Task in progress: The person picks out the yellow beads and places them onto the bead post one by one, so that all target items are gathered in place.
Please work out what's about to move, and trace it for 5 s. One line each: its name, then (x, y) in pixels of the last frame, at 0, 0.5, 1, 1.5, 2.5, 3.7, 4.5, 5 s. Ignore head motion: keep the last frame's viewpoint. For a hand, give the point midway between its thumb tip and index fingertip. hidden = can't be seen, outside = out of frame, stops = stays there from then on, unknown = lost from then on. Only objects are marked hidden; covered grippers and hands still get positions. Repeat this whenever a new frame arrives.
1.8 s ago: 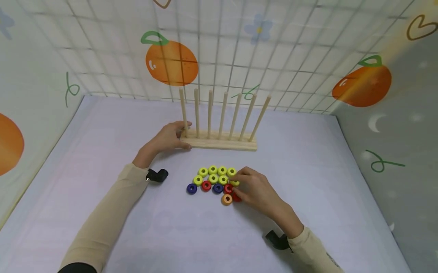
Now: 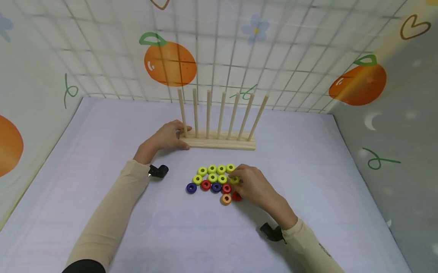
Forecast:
yellow bead: (235, 180) (243, 171) (249, 157) (254, 142) (256, 118) (251, 98) (238, 142) (238, 142)
right hand: (229, 182) (237, 172) (243, 158) (250, 142) (253, 116) (247, 96) (247, 103) (232, 130)

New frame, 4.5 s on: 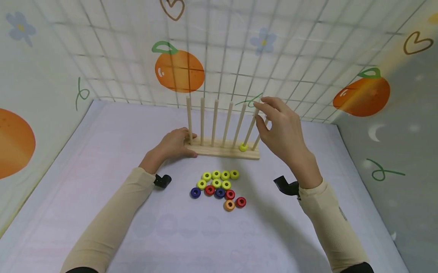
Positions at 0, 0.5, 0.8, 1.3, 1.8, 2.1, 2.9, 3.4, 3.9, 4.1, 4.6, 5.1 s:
yellow bead: (234, 174) (234, 174) (234, 174) (234, 174) (234, 175) (234, 175) (233, 175) (234, 174) (236, 171) (236, 170) (240, 164) (247, 157)
right hand: (254, 110) (239, 136) (235, 150) (230, 170) (229, 175) (229, 176) (229, 176) (231, 174) (231, 171) (232, 170) (237, 165) (244, 158)

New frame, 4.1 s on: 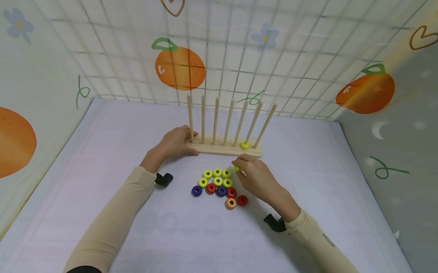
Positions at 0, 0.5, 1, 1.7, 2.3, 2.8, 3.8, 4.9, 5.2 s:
yellow bead: (237, 168) (242, 162) (248, 155) (259, 141) (261, 129) (259, 120) (259, 106) (246, 142) (246, 142)
right hand: (233, 168) (238, 163) (245, 156) (257, 141) (259, 127) (258, 118) (257, 103) (259, 105) (258, 110)

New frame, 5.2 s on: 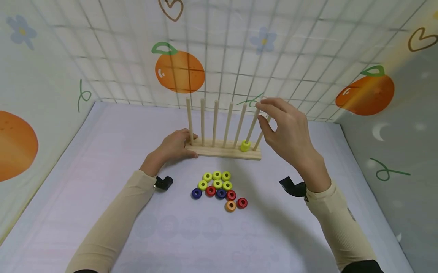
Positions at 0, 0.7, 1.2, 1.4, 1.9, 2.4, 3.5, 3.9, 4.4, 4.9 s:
yellow bead: (226, 176) (226, 176) (226, 176) (225, 176) (224, 175) (224, 175) (226, 174) (228, 173) (231, 170) (235, 165)
right hand: (256, 112) (234, 142) (221, 166) (219, 171) (217, 177) (220, 177) (219, 176) (224, 175) (226, 170) (229, 166)

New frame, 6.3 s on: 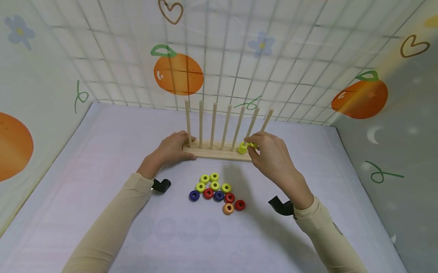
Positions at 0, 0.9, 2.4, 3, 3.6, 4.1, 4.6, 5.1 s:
yellow bead: (252, 145) (256, 131) (257, 110) (245, 143) stops
right hand: (245, 146) (250, 131) (252, 107) (250, 110) (232, 142) (222, 173) (222, 184) (220, 188)

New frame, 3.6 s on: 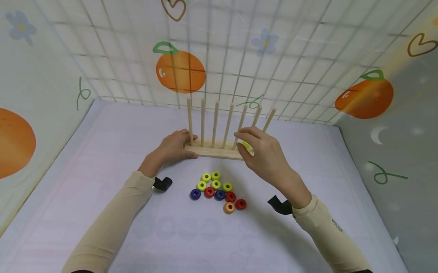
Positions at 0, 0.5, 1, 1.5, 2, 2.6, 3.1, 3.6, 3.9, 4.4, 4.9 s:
yellow bead: (227, 187) (227, 187) (227, 187) (227, 185) (226, 185) (226, 185) (227, 181) (233, 176) (237, 171) (245, 161) (252, 151)
right hand: (234, 141) (223, 172) (224, 183) (221, 187) (221, 188) (221, 187) (227, 184) (231, 177) (237, 173) (240, 164) (246, 154)

